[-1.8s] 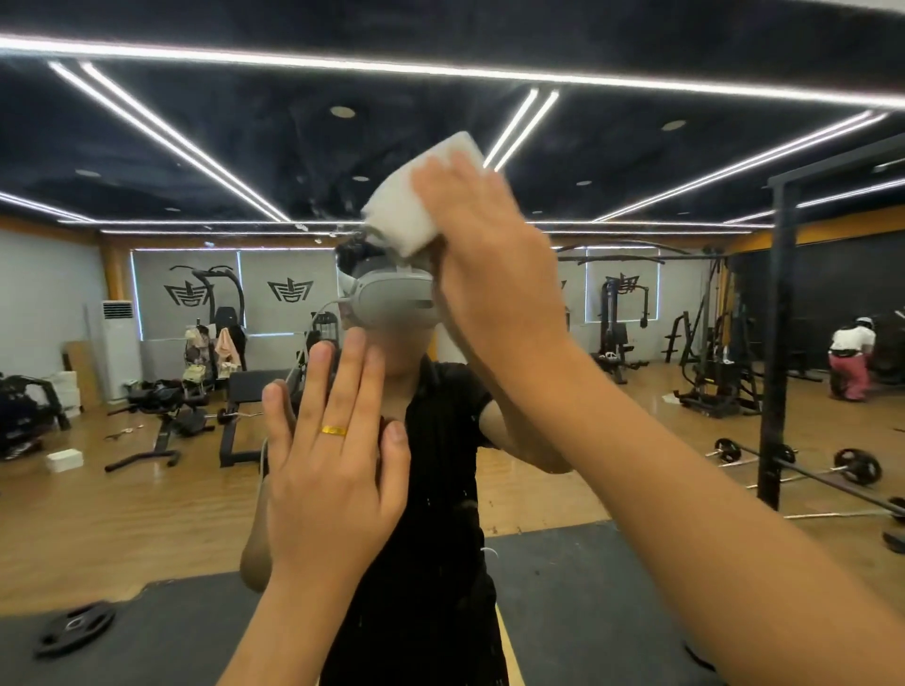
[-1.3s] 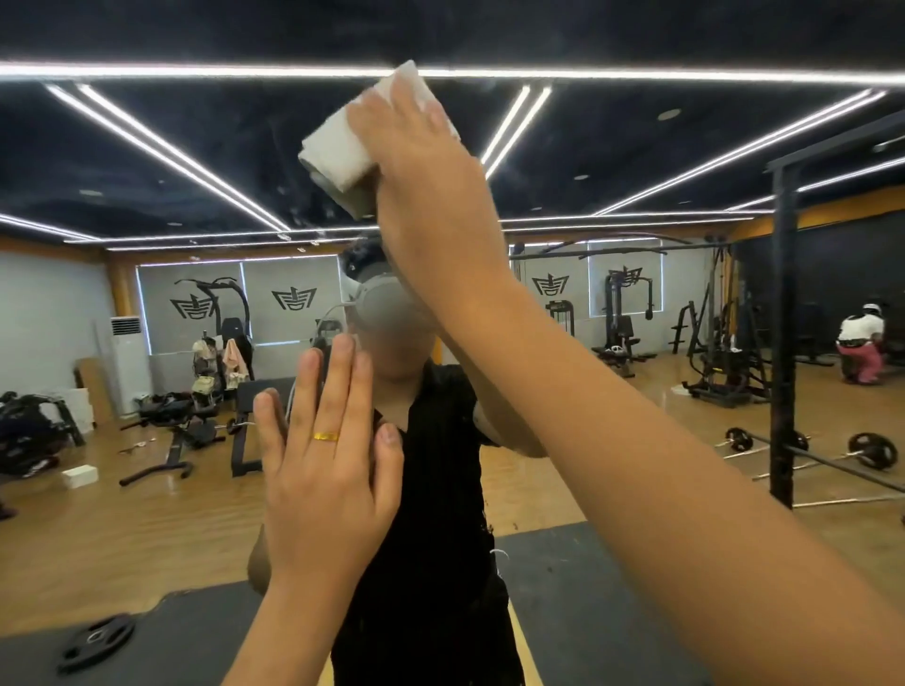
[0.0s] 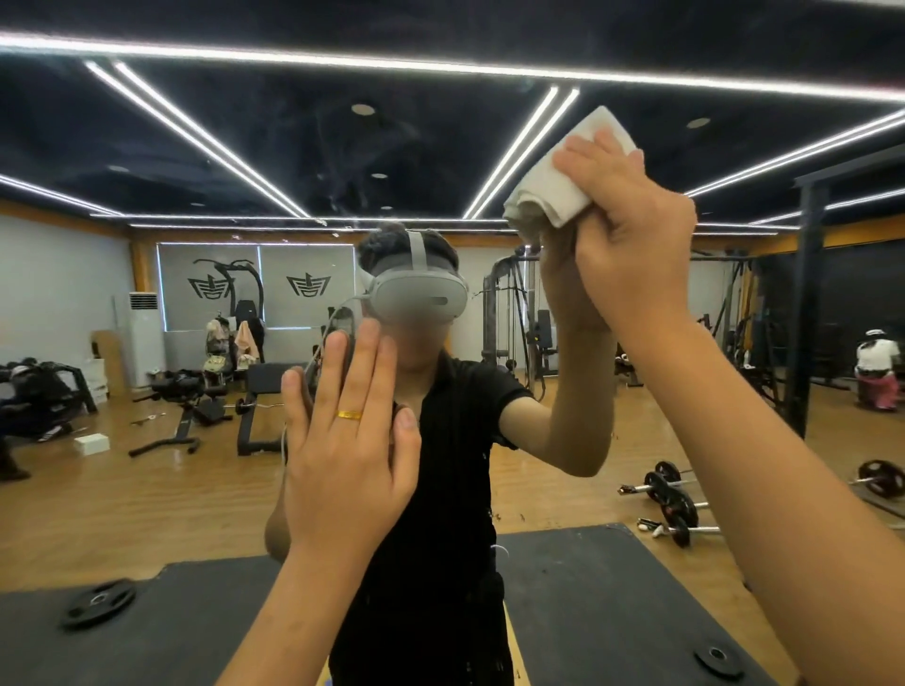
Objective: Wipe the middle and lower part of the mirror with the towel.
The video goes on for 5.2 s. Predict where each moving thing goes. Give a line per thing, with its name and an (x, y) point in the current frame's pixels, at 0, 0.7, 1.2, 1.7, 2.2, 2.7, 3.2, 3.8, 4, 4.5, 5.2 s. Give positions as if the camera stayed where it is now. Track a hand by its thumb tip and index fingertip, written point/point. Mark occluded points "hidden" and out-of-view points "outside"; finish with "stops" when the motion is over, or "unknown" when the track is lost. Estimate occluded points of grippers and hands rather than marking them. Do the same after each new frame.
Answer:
folded white towel: (568, 174) (433, 222) (373, 223) (390, 204) (438, 215) (436, 211) (426, 187) (436, 159) (483, 132) (423, 215) (233, 178)
left hand: (395, 405)/(374, 335) (238, 424)/(233, 353) stops
right hand: (586, 199)/(569, 157) (437, 238)/(443, 203) (335, 239)/(382, 207) (375, 245)/(381, 196) (415, 252)/(417, 214) (440, 251)/(417, 206) (431, 235)/(393, 197) (426, 204)/(422, 163) (467, 150)/(474, 127) (422, 244)/(423, 200) (241, 234)/(221, 187)

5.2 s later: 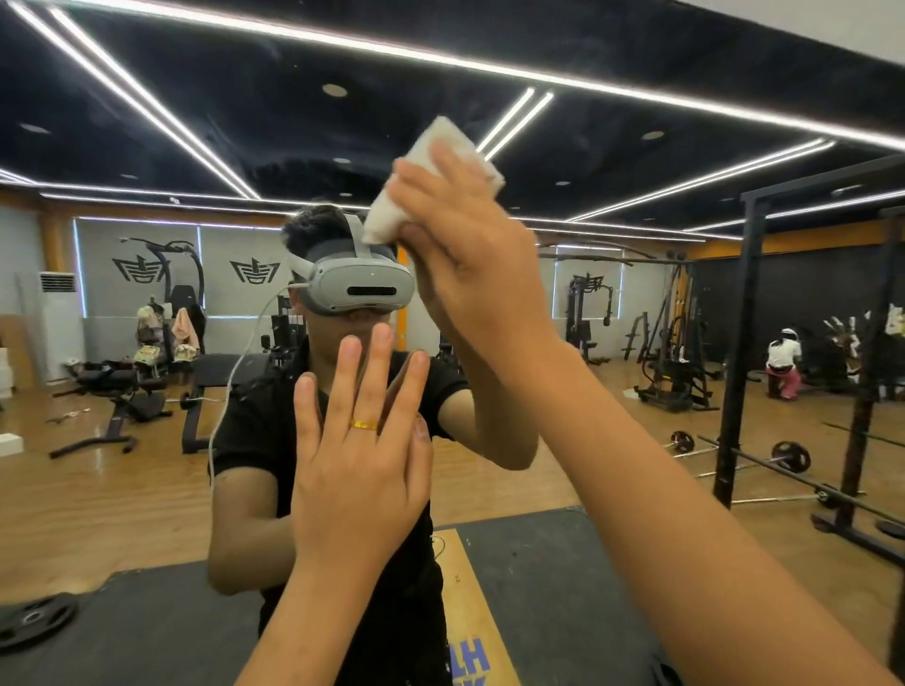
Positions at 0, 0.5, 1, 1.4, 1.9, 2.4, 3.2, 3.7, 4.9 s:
folded white towel: (428, 178) (634, 234) (587, 160) (567, 155) (285, 114) (370, 148) (373, 192) (381, 189) (453, 145)
left hand: (409, 415)/(404, 348) (411, 418)/(407, 348) (412, 419)/(408, 349) (340, 454)/(329, 368) (233, 441)/(222, 363) (236, 446)/(228, 365) (379, 244)/(366, 205) (410, 248)/(397, 191) (457, 198)/(473, 146)
right hand: (424, 232)/(414, 185) (630, 269)/(634, 230) (584, 200)/(574, 167) (568, 172)/(570, 148) (266, 136)/(290, 103) (338, 153)/(365, 144) (490, 368)/(474, 316) (472, 494)/(486, 433) (449, 438)/(448, 386)

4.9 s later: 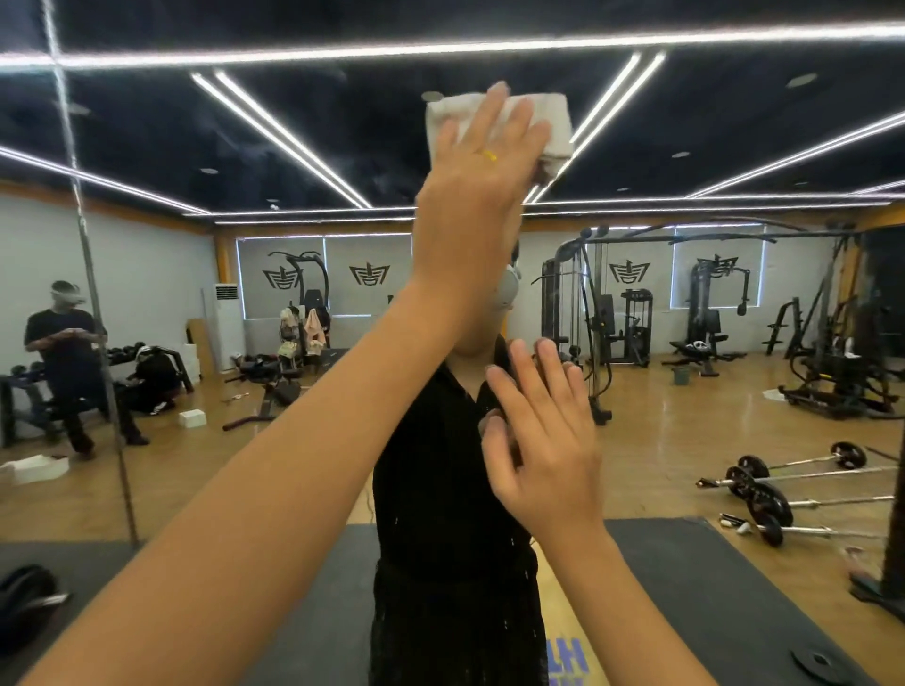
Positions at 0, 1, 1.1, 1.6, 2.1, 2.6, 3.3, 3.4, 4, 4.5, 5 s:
folded white towel: (498, 130) (476, 132) (392, 142) (408, 132) (191, 161) (282, 167) (150, 105) (179, 92) (222, 199) (204, 202) (179, 223)
left hand: (506, 180)/(516, 128) (473, 185)/(491, 127) (407, 175)/(413, 118) (430, 170)/(440, 121) (216, 179)/(218, 132) (325, 197)/(319, 153) (179, 107)/(176, 74) (214, 95)/(217, 66) (236, 228)/(235, 182) (222, 239)/(217, 176) (189, 236)/(174, 195)
right hand: (501, 407)/(499, 359) (506, 407)/(499, 360) (506, 408)/(499, 359) (506, 404)/(496, 358) (389, 410)/(370, 370) stops

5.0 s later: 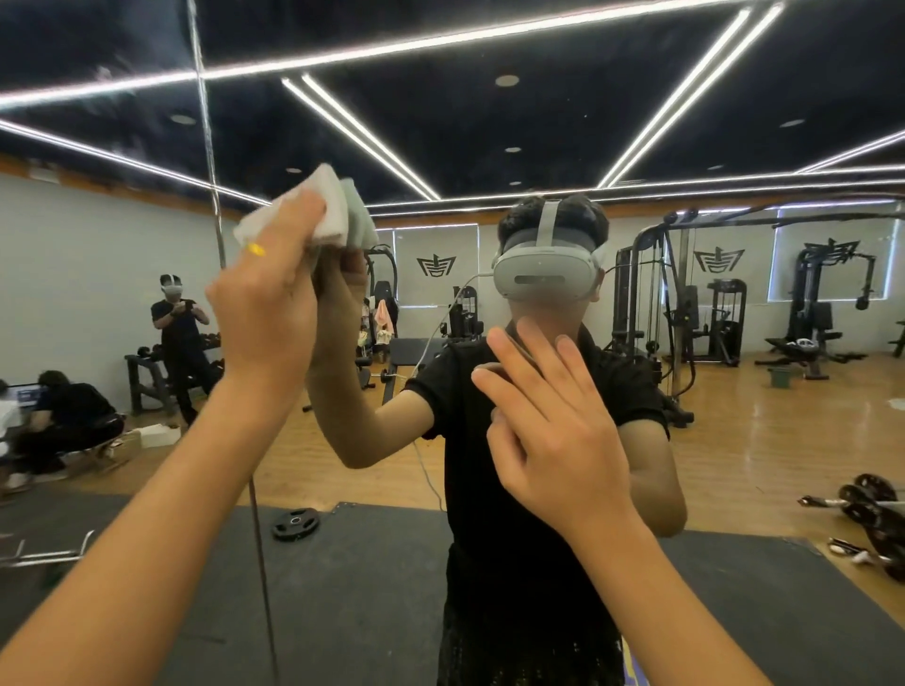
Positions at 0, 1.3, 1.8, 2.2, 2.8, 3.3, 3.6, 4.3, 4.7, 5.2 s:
folded white towel: (304, 214) (300, 260) (315, 238) (303, 189) (294, 204) (322, 310) (235, 180) (285, 268) (292, 268) (355, 287)
left hand: (314, 226)/(299, 186) (316, 278)/(324, 246) (342, 256)/(343, 220) (284, 202)/(288, 172) (305, 217)/(318, 194) (338, 341)/(341, 296) (247, 201)/(251, 157) (334, 288)/(323, 242) (328, 296)/(307, 243) (376, 319)/(380, 269)

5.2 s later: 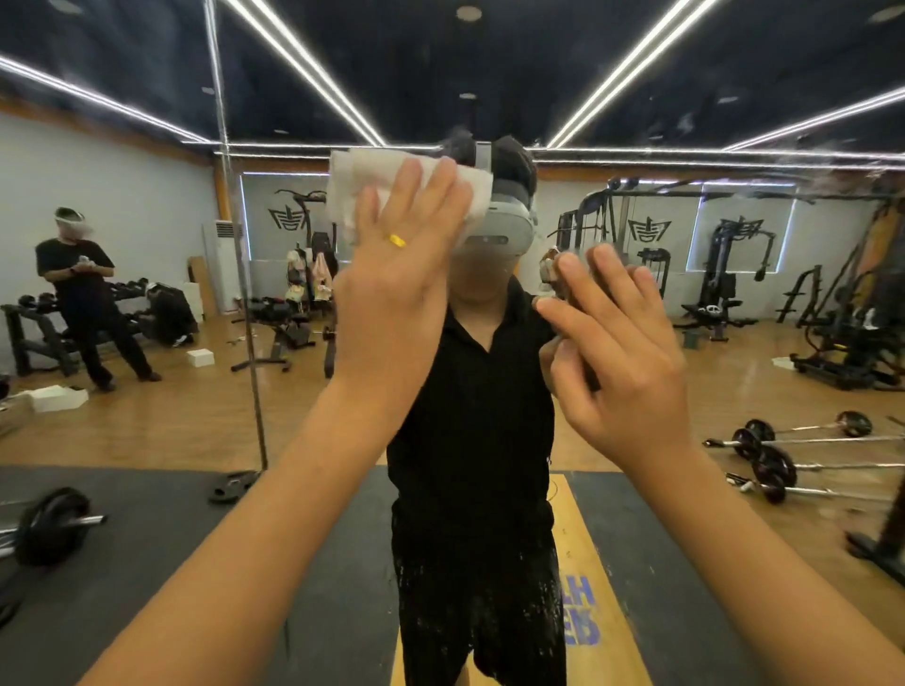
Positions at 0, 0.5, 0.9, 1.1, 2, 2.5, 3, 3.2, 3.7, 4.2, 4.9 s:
folded white towel: (409, 195) (455, 150) (508, 129) (539, 215) (641, 187) (662, 211) (666, 196) (654, 195) (649, 184) (627, 212) (674, 183)
left hand: (432, 237)/(441, 175) (486, 197)/(495, 132) (542, 161)/(548, 102) (563, 256)/(572, 197) (658, 229)/(687, 169) (673, 258)/(699, 204) (621, 269)/(624, 209) (513, 363)/(509, 313) (508, 375)/(505, 320) stops
right hand: (568, 333)/(546, 295) (622, 389)/(623, 339) (625, 390)/(622, 341) (626, 393)/(625, 342) (621, 400)/(619, 350) (662, 398)/(660, 341) (708, 265)/(693, 200) (648, 265)/(655, 207) (612, 213)/(642, 165) (660, 202)/(659, 187) (677, 198)/(669, 179)

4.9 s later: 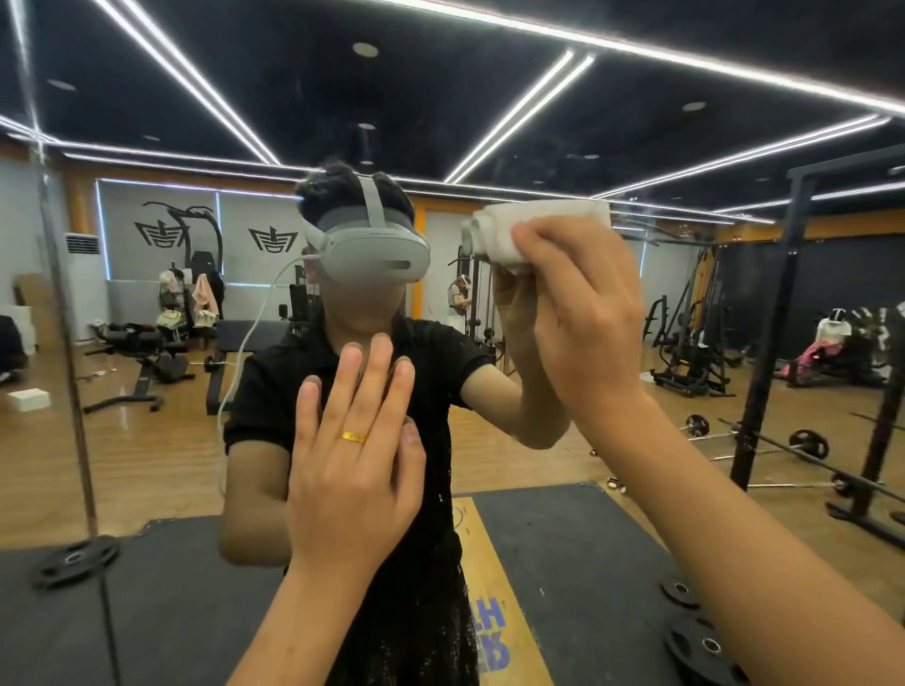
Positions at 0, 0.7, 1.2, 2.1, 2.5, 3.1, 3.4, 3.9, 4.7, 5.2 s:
folded white towel: (537, 232) (548, 229) (512, 247) (597, 193) (620, 217) (715, 179) (669, 216) (663, 219) (661, 232) (706, 211)
left hand: (397, 414)/(392, 358) (398, 415)/(393, 358) (398, 417)/(393, 358) (400, 417)/(393, 356) (407, 419)/(397, 357) (547, 418)/(544, 357) stops
right hand: (539, 246)/(534, 228) (544, 255)/(524, 217) (513, 279)/(508, 237) (595, 223)/(598, 184) (612, 259)/(618, 217) (731, 197)/(730, 161) (675, 243)/(681, 199) (666, 250)/(673, 208) (667, 265)/(672, 224) (709, 244)/(712, 206)

